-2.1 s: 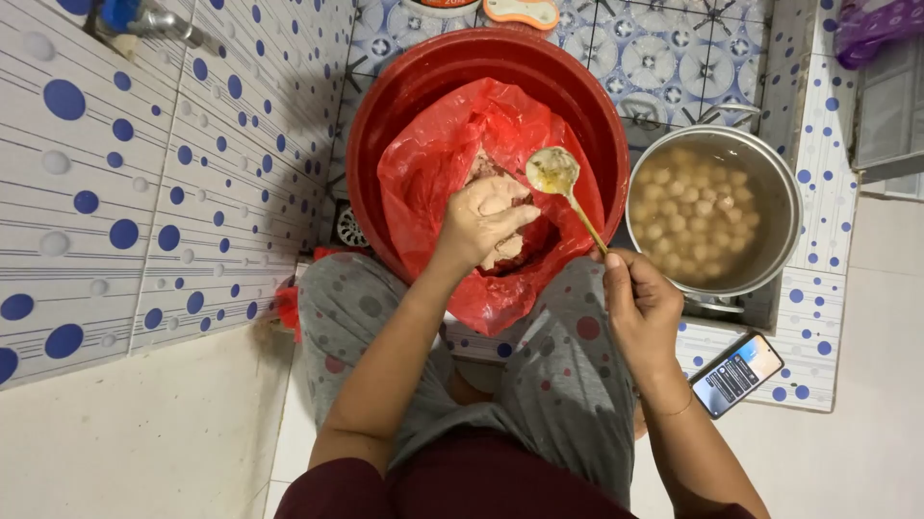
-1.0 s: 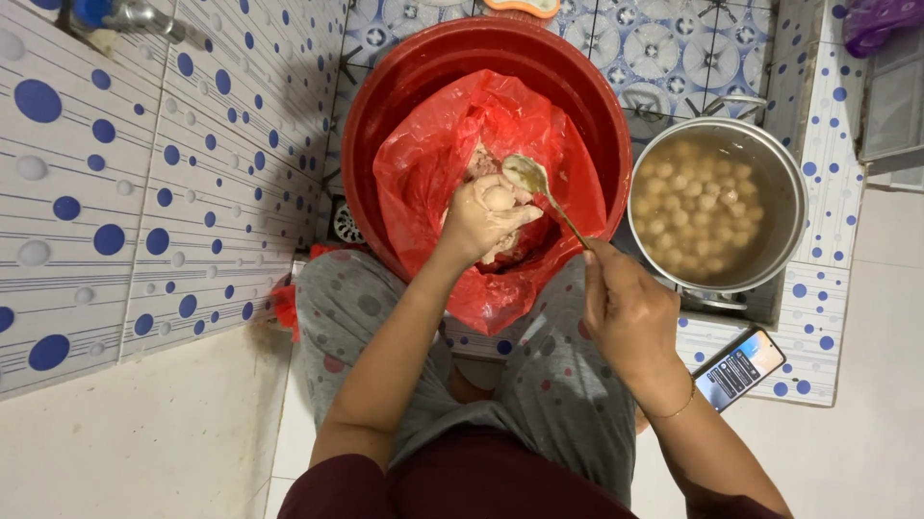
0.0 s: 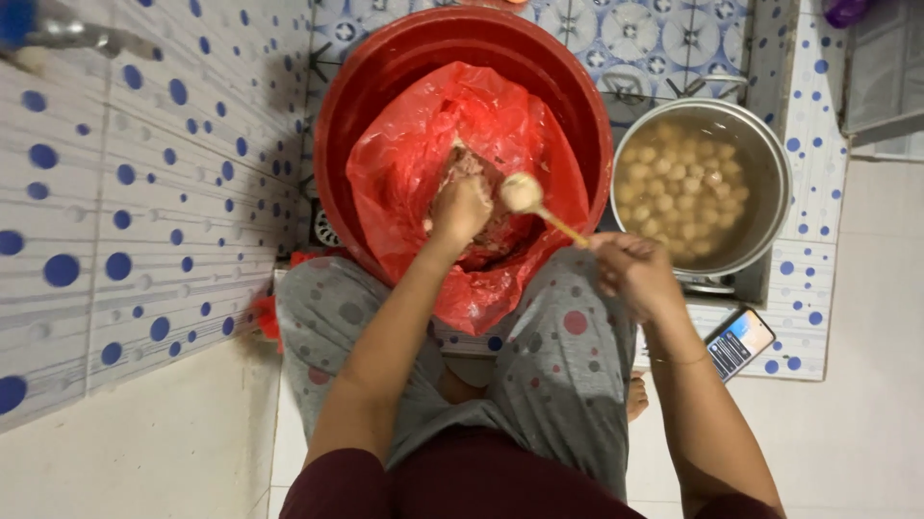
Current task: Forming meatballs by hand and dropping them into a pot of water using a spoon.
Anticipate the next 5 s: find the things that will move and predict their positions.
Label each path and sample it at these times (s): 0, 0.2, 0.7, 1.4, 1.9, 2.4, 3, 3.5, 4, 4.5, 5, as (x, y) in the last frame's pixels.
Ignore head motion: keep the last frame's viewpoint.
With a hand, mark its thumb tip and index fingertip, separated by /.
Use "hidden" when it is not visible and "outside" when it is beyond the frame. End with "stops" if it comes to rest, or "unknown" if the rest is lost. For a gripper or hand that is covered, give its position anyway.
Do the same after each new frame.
gold metal spoon: (543, 212) (655, 182) (724, 140) (676, 166) (742, 170) (714, 179) (677, 203) (701, 183) (705, 185) (708, 187) (714, 196)
handful of meat paste: (465, 190) (470, 187) (459, 194) (446, 200) (473, 200) (462, 217) (479, 218) (495, 219) (516, 226) (489, 217) (504, 225)
pale round meatball: (520, 192) (637, 155) hidden hidden hidden hidden hidden hidden hidden hidden hidden
left hand: (485, 196)/(487, 192) (483, 194)/(486, 193) (469, 201)/(466, 198) (449, 216)/(442, 218) (480, 171)/(477, 187) (488, 192)/(467, 189) (497, 188)/(485, 183) (524, 200)/(503, 197) (556, 204)/(534, 202) (502, 180)/(503, 190) (532, 211)/(514, 191)
right hand: (593, 247)/(583, 247) (684, 220)/(675, 237) (737, 165)/(730, 163) (702, 195)/(700, 186) (762, 191)/(764, 198) (725, 212)/(728, 219) (700, 232)/(697, 227) (705, 226)/(710, 220) (709, 231)/(717, 225) (711, 230)/(715, 231) (718, 235)/(719, 232)

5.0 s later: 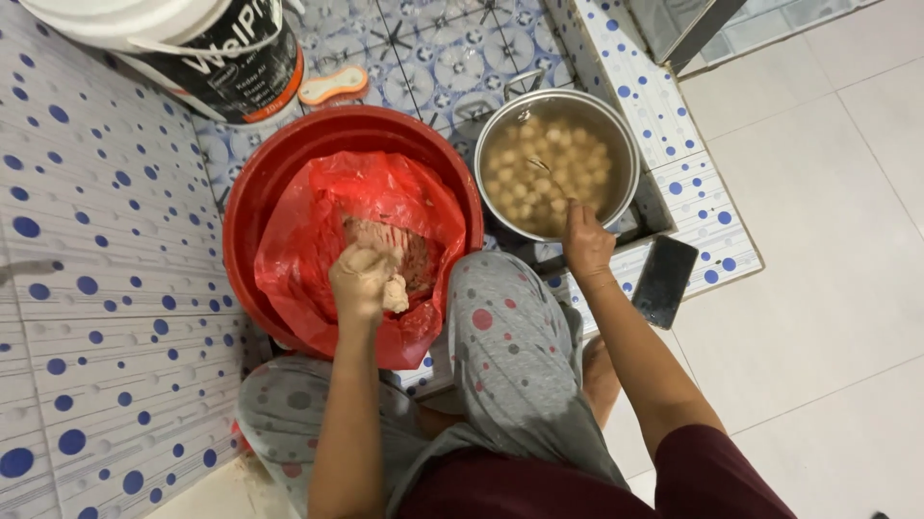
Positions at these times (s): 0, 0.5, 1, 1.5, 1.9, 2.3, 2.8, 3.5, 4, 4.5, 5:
gold metal spoon: (552, 177) (550, 179) (551, 178) (548, 178) (544, 179) (554, 176) (456, 193) (377, 232) (379, 242) (503, 207) (612, 147)
handful of meat paste: (381, 281) (361, 271) (381, 280) (374, 278) (372, 278) (366, 276) (381, 276) (377, 272) (388, 269) (393, 257) (393, 262)
pale round meatball: hidden hidden hidden hidden hidden hidden (361, 257) (366, 249) (382, 242) (479, 192) hidden
left hand: (399, 260)/(376, 251) (339, 231)/(365, 256) (392, 252)/(372, 256) (384, 246)/(373, 247) (390, 247)/(370, 249) (382, 250)/(374, 242) (392, 247)/(381, 260) (400, 246)/(383, 243) (405, 243)/(398, 239) (406, 248)/(400, 251) (408, 252)/(401, 252)
right hand: (572, 206)/(572, 203) (571, 208)/(574, 202) (570, 208)/(572, 198) (566, 206)/(569, 198) (571, 211)/(569, 197) (576, 203)/(579, 204) (505, 219)/(493, 214) (427, 257)/(422, 256) (418, 268)/(412, 264) (543, 222)/(543, 239) (628, 165)/(626, 164)

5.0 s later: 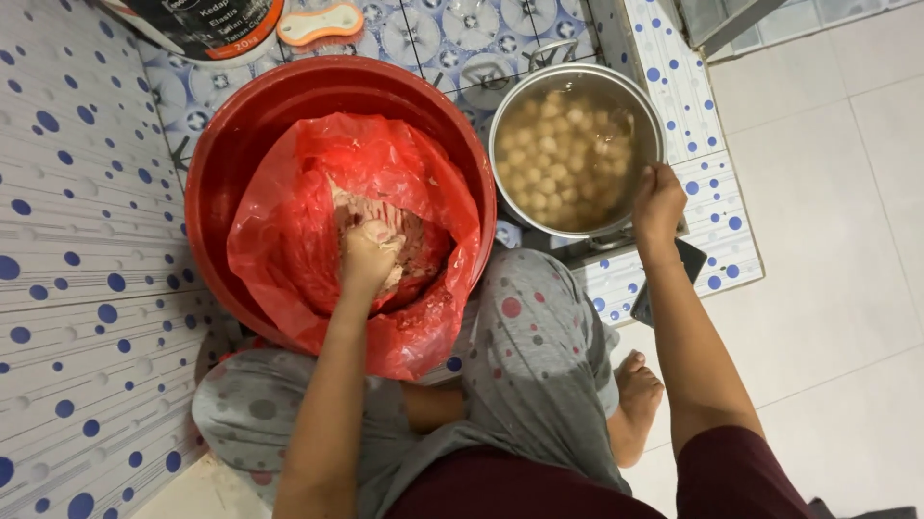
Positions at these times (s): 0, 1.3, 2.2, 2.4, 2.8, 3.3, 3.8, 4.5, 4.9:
gold metal spoon: (637, 144) (437, 298) (455, 258) stops
handful of meat paste: (381, 251) (360, 262) (365, 315) (378, 335) (379, 347) (381, 366) (384, 373) (386, 370) (389, 381)
left hand: (399, 240)/(391, 240) (372, 244)/(361, 233) (362, 288)/(369, 297) (399, 306)/(387, 295) (383, 311)/(377, 316) (413, 340)/(398, 333) (392, 345)/(397, 358) (407, 340)/(391, 335) (431, 355)/(406, 328)
right hand: (652, 167)/(648, 165) (489, 316)/(475, 313) (489, 285)/(480, 276) stops

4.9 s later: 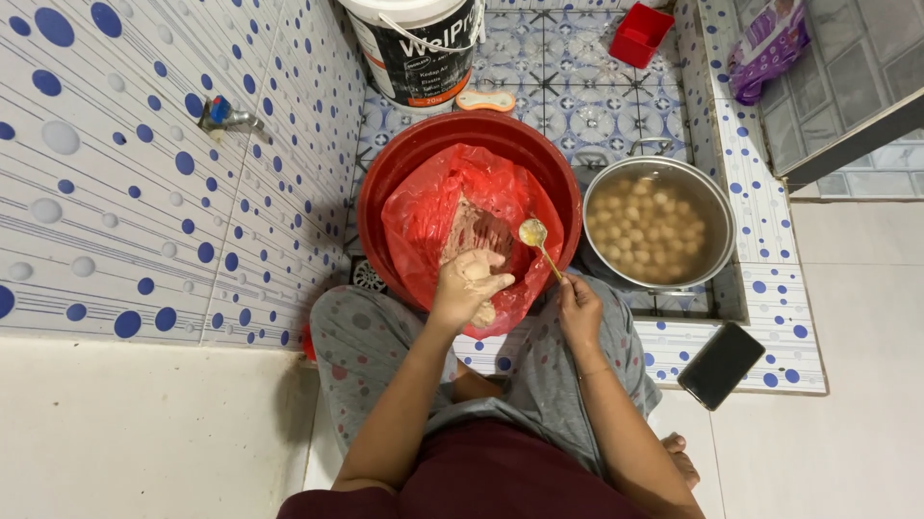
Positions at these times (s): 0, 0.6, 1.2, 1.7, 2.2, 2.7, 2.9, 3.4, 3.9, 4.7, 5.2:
gold metal spoon: (541, 248) (543, 249) (547, 247) (525, 240) (505, 235) (518, 258) (589, 240) (684, 220) (563, 256) (521, 289) (547, 270)
handful of meat paste: (478, 290) (479, 293) (482, 294) (485, 279) (488, 273) (474, 260) (477, 260) (476, 260) (482, 252) (498, 263) (464, 234)
pale round meatball: hidden hidden (480, 267) (481, 257) (477, 245) (499, 243) (570, 223) hidden hidden hidden hidden
left hand: (515, 278)/(502, 258) (501, 264)/(495, 273) (499, 272)/(490, 271) (514, 264)/(504, 245) (515, 261)/(504, 261) (496, 252)/(496, 248) (489, 249)/(487, 251) (493, 255)/(484, 254) (504, 235)/(489, 235) (530, 266)/(522, 251) (486, 223)/(468, 221)
right hand: (565, 279)/(558, 273) (567, 279)/(560, 273) (574, 282)/(567, 276) (562, 281)/(554, 271) (540, 271)/(530, 262) (558, 279)/(549, 280) (622, 270)/(616, 280) (701, 231)/(697, 229) (590, 287)/(578, 282) (551, 303)/(540, 298) (573, 299)/(562, 290)

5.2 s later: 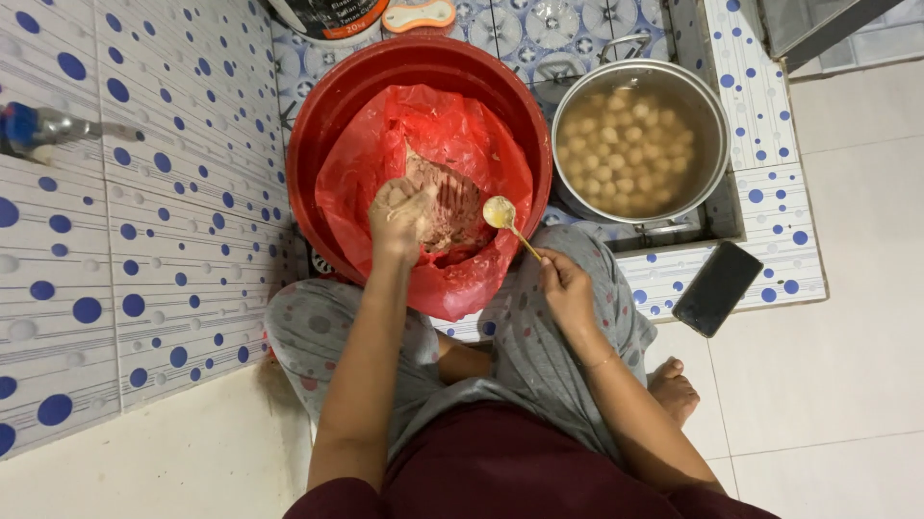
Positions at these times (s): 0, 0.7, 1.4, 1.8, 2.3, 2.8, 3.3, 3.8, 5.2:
gold metal spoon: (514, 231) (507, 223) (506, 222) (506, 223) (506, 221) (508, 220) (480, 196) (444, 205) (705, 158)
handful of meat paste: (409, 209) (421, 218) (424, 218) (426, 224) (423, 220) (437, 231) (431, 235) (440, 233) (440, 222)
left hand: (432, 190)/(410, 192) (437, 193)/(431, 193) (419, 194)/(423, 204) (453, 204)/(433, 210) (445, 194)/(431, 206) (456, 208)/(439, 218) (462, 212)/(449, 198) (460, 202)/(443, 213) (458, 215)/(448, 219)
right hand: (547, 260)/(534, 251) (540, 253)/(527, 244) (539, 252)/(529, 243) (540, 253)/(529, 243) (541, 251)/(530, 242) (543, 251)/(531, 244) (524, 242)/(511, 225) (491, 245)/(472, 230) (725, 195)/(718, 188)

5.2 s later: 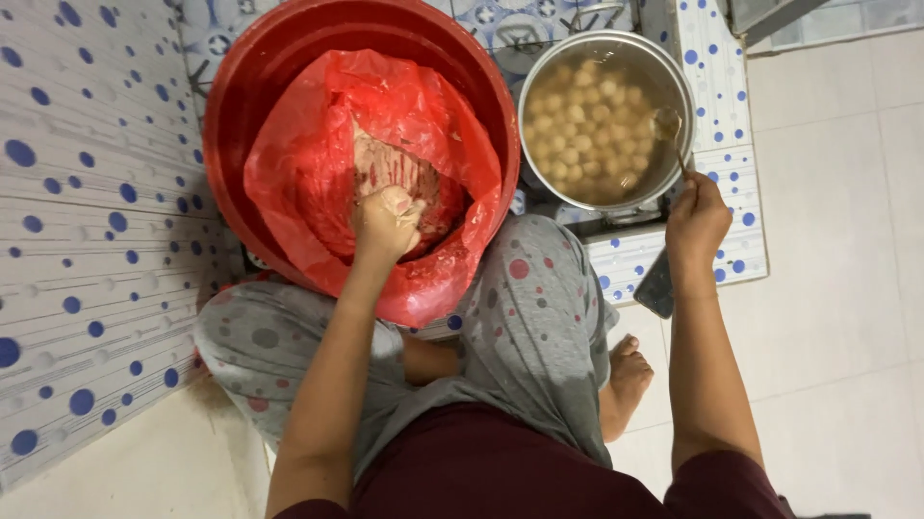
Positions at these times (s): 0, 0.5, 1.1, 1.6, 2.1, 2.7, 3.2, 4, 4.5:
gold metal spoon: (674, 147) (446, 258) (443, 267) (470, 223) (450, 196) (452, 203) (455, 239) (516, 206) (508, 205)
handful of meat paste: (396, 215) (398, 226) (354, 230) (354, 253) (351, 285) (349, 333) (383, 272) (377, 205) (377, 200)
left hand: (415, 206)/(404, 212) (445, 217)/(418, 214) (362, 204)/(362, 199) (379, 231)/(355, 240) (324, 249)/(338, 289) (384, 308)/(366, 308) (407, 257)/(387, 273) (415, 196)/(398, 205) (409, 201)/(390, 186)
right hand: (693, 187)/(685, 178) (492, 269)/(479, 269) (498, 287)/(481, 277) (497, 261)/(485, 266) (463, 236)/(457, 237) (469, 243)/(458, 249) (488, 275)/(479, 282) (536, 254)/(522, 264) (525, 250)/(510, 261)

